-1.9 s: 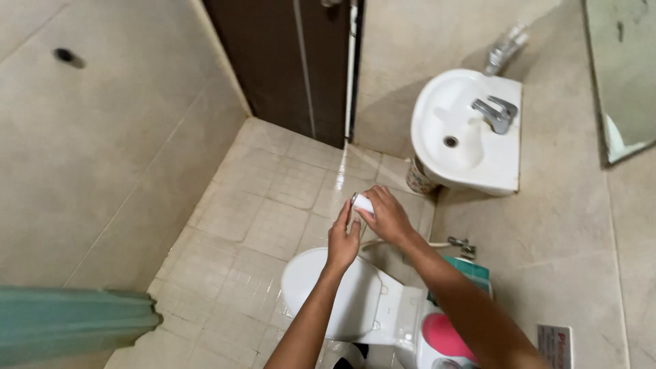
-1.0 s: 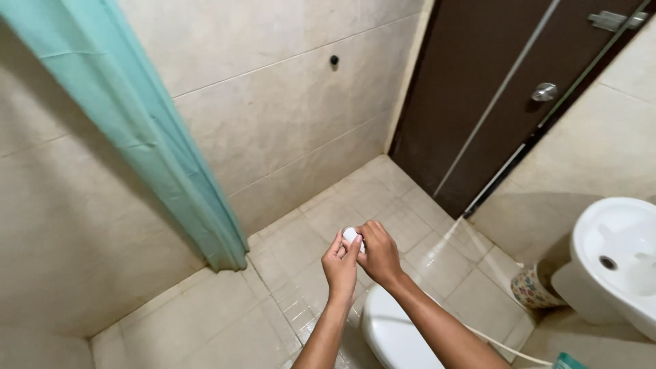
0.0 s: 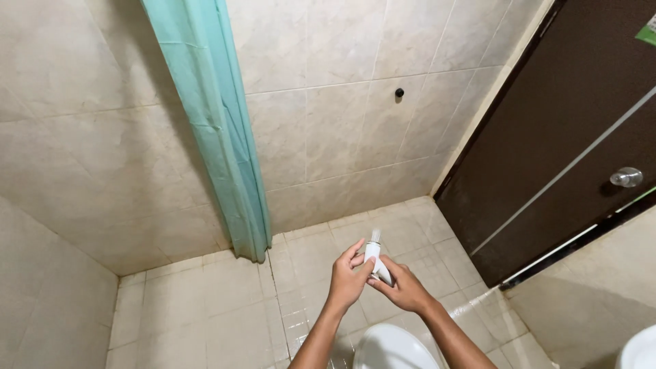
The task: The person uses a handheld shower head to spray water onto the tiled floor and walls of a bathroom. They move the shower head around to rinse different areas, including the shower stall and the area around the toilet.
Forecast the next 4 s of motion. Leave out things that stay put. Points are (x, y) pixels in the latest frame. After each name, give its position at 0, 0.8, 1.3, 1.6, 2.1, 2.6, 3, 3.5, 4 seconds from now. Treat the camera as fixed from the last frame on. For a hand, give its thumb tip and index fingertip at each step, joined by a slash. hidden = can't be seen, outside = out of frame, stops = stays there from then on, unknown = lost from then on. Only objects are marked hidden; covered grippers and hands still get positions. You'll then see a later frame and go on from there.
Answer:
white handheld sprayer with hose: (377, 262) (405, 229) (428, 216) (424, 219) (401, 222) (380, 223) (366, 231) (343, 243) (326, 255)
left hand: (373, 259)/(363, 239) (403, 229)/(397, 212) (427, 216)/(423, 201) (422, 217)/(419, 204) (399, 222)/(393, 207) (375, 224)/(365, 210) (362, 232)/(353, 218) (341, 246)/(332, 233) (323, 257)/(312, 246)
right hand: (369, 281)/(370, 265) (403, 245)/(404, 228) (423, 233)/(427, 220) (418, 235)/(423, 222) (400, 239)/(402, 224) (382, 240)/(386, 222) (372, 245)/(368, 225) (353, 258)/(349, 240) (336, 270)/(334, 251)

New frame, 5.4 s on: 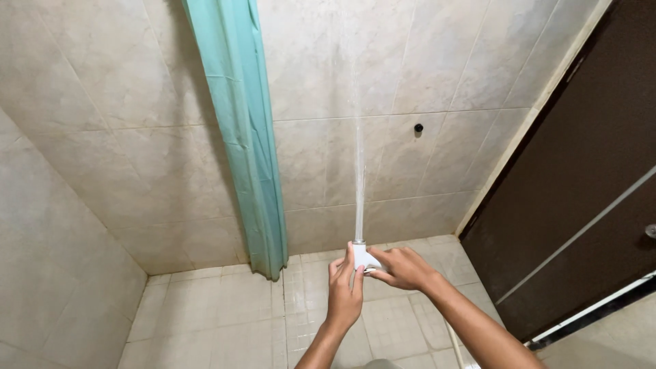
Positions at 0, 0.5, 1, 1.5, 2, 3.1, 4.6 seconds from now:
white handheld sprayer with hose: (364, 258) (402, 244) (437, 240) (459, 244) (457, 249) (416, 247) (358, 266)
left hand: (361, 270)/(349, 244) (399, 255)/(390, 226) (431, 251)/(428, 223) (452, 254)/(452, 226) (451, 259)/(449, 230) (412, 258)/(405, 231) (358, 280)/(343, 256)
right hand: (370, 274)/(368, 252) (403, 260)/(409, 241) (433, 258)/(440, 242) (453, 262)/(461, 245) (451, 266)/(460, 254) (417, 264)/(422, 247) (365, 282)/(358, 255)

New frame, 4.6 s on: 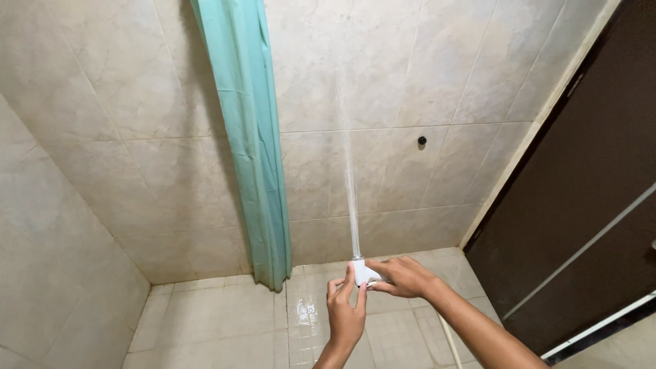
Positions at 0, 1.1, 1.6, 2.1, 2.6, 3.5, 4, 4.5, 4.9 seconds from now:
white handheld sprayer with hose: (364, 273) (337, 288) (356, 288) (390, 284) (403, 285) (404, 290) stops
left hand: (364, 286)/(350, 262) (339, 300)/(326, 278) (354, 299)/(344, 277) (387, 295)/(379, 271) (400, 295)/(392, 270) (400, 301)/(393, 276) (401, 307)/(394, 277) stops
right hand: (371, 289)/(364, 262) (344, 305)/(343, 286) (360, 307)/(360, 290) (392, 304)/(392, 288) (402, 303)/(404, 289) (403, 309)/(405, 298) stops

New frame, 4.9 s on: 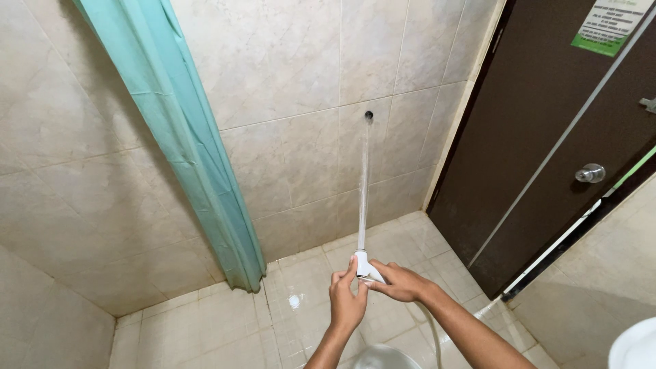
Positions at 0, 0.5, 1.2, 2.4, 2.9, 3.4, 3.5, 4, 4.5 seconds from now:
white handheld sprayer with hose: (366, 268) (367, 269) (368, 270) (370, 270) (377, 270) (379, 271) (379, 271) (377, 271) (371, 273)
left hand: (363, 283)/(353, 256) (364, 283)/(353, 256) (365, 285)/(355, 257) (366, 285)/(357, 258) (375, 285)/(366, 258) (375, 286)/(366, 258) (374, 286)/(366, 258) (374, 288)/(365, 260) (368, 289)/(358, 261)
right hand: (366, 285)/(369, 275) (367, 285)/(369, 275) (367, 288)/(371, 277) (370, 289)/(372, 277) (377, 290)/(380, 277) (379, 291)/(381, 277) (379, 290)/(382, 277) (378, 292)/(380, 276) (372, 292)/(375, 277)

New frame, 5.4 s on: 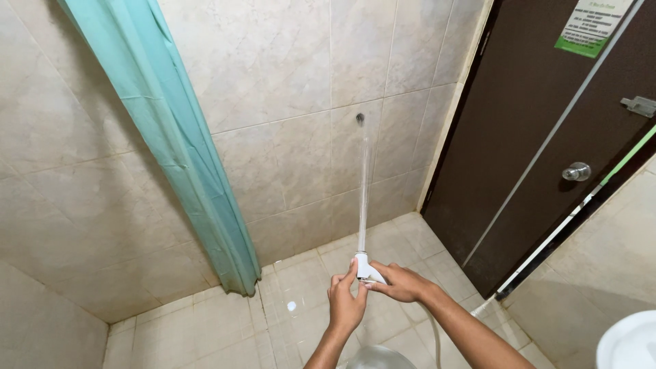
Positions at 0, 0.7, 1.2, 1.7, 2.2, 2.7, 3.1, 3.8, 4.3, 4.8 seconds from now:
white handheld sprayer with hose: (367, 270) (364, 271) (363, 272) (364, 272) (368, 274) (369, 278) (376, 280) (380, 282) (368, 272) (356, 269)
left hand: (365, 285)/(354, 258) (362, 286)/(352, 261) (361, 288)/(352, 262) (363, 287)/(353, 261) (365, 289)/(355, 263) (366, 293)/(356, 267) (375, 295)/(364, 268) (376, 297)/(369, 269) (364, 289)/(359, 261) (353, 280)/(348, 257)
right hand: (366, 287)/(368, 276) (365, 292)/(369, 278) (365, 291)/(367, 278) (367, 290)/(371, 279) (369, 292)/(372, 281) (371, 298)/(372, 285) (377, 299)/(382, 288) (379, 300)/(383, 287) (365, 293)/(372, 279) (353, 285)/(359, 276)

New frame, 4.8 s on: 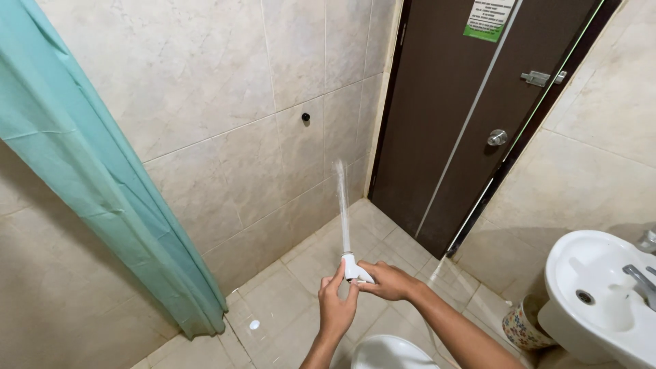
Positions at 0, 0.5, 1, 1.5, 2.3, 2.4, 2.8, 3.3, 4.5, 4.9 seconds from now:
white handheld sprayer with hose: (354, 270) (352, 273) (340, 276) (332, 277) (283, 318) (281, 320) (292, 311) (326, 284) (366, 266) (382, 262)
left hand: (355, 282)/(343, 259) (352, 282)/(341, 262) (342, 286)/(328, 267) (337, 288)/(317, 271) (290, 326)/(265, 314) (288, 328)/(264, 317) (299, 319)/(276, 306) (334, 295)/(313, 276) (372, 282)/(354, 255) (385, 278)/(370, 250)
right hand: (356, 287)/(358, 276) (354, 291)/(356, 279) (345, 295)/(347, 282) (340, 295)/(338, 281) (296, 334)/(292, 320) (294, 337)/(290, 323) (303, 327)/(299, 312) (336, 300)/(329, 288) (370, 284)/(370, 272) (385, 279)/(384, 266)

